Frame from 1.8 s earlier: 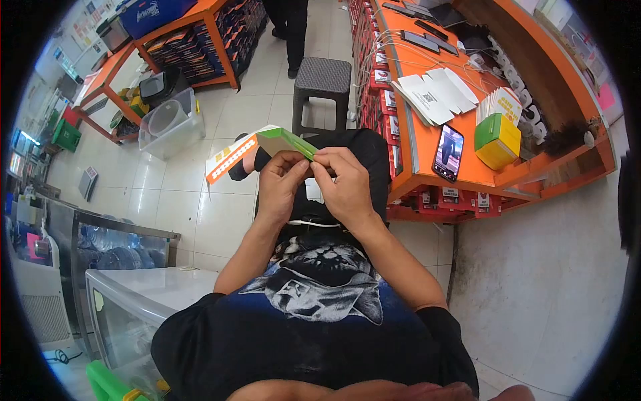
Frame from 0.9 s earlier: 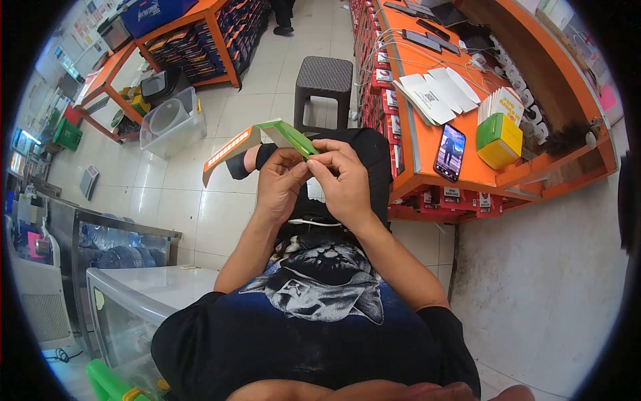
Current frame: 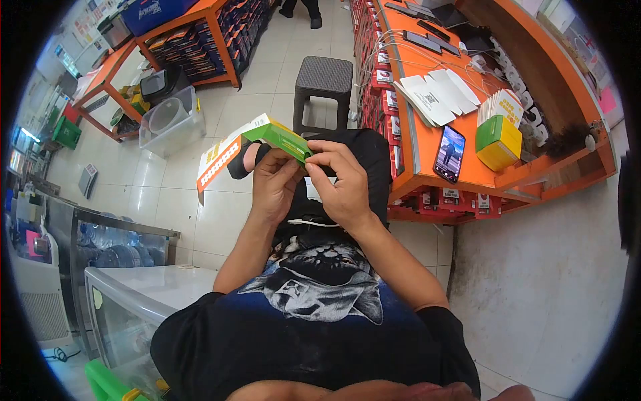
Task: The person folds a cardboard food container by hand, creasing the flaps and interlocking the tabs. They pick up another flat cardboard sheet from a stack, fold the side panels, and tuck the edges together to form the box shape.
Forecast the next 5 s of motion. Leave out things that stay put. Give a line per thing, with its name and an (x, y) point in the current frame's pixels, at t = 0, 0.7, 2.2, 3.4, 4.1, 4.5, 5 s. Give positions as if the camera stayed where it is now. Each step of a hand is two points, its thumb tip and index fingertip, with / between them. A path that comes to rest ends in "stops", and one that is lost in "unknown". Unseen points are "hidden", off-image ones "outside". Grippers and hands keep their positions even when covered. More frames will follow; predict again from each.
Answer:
printed cardboard food box: (255, 138) (286, 147) (265, 164) (257, 167) (274, 139) (278, 136) (298, 143)
left hand: (293, 157)/(295, 149) (308, 163)/(304, 142) (289, 164)/(288, 147) (296, 157)/(297, 146) (281, 149)/(277, 132) (272, 149)/(275, 133) (299, 154)/(300, 138)
right hand: (312, 163)/(315, 156) (314, 169)/(314, 142) (311, 161)/(314, 152) (313, 161)/(314, 157) (423, 152)/(421, 142) (461, 168)/(457, 159) (340, 167)/(348, 151)

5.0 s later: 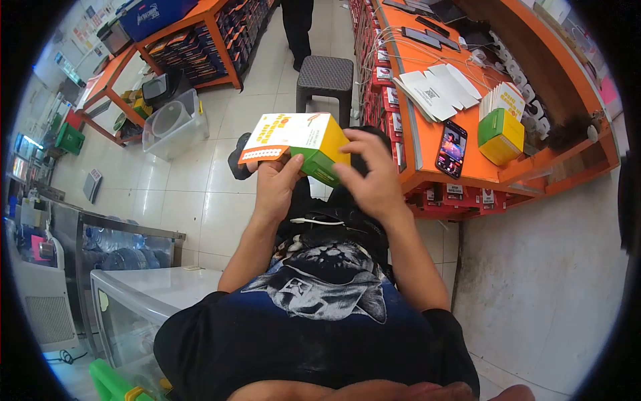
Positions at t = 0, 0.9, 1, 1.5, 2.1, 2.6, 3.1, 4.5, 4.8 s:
printed cardboard food box: (297, 141) (281, 163) (276, 163) (273, 162) (264, 171) (268, 161) (287, 137) (279, 148) (276, 146)
left hand: (299, 152)/(300, 136) (309, 160)/(297, 143) (306, 159)/(294, 146) (301, 157)/(302, 149) (266, 168)/(272, 140) (299, 161)/(294, 144) (302, 153)/(300, 145) (281, 149)/(278, 138) (278, 151)/(275, 135)
right hand: (340, 164)/(347, 148) (324, 155)/(324, 153) (324, 155)/(324, 153) (323, 158)/(323, 153) (316, 164)/(317, 158) (311, 169)/(316, 151) (312, 144)/(307, 126) (296, 155)/(294, 147) (297, 155)/(295, 145)

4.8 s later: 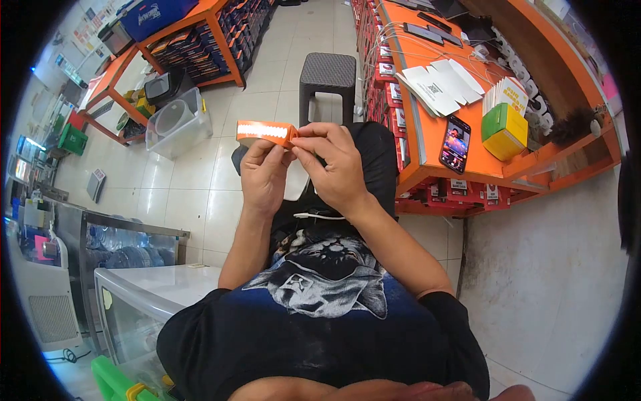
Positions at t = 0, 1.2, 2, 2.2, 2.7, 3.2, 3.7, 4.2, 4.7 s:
printed cardboard food box: (277, 140) (273, 138) (276, 138) (285, 122) (302, 131) (323, 141) (335, 153) (326, 181) (335, 191)
left hand: (280, 146)/(277, 130) (283, 147)/(278, 130) (273, 141)/(270, 135) (279, 144)/(274, 137) (316, 169)/(320, 162) (327, 148)/(331, 141) (278, 99)/(296, 77) (312, 119)/(325, 122) (318, 121)/(333, 132)
right hand: (299, 150)/(297, 140) (298, 146)/(301, 139) (456, 133)/(453, 129) (466, 152)/(463, 146) (415, 136)/(409, 127) (328, 157)/(342, 119) (385, 102)/(370, 97) (341, 133)/(333, 126) (352, 124)/(347, 145)

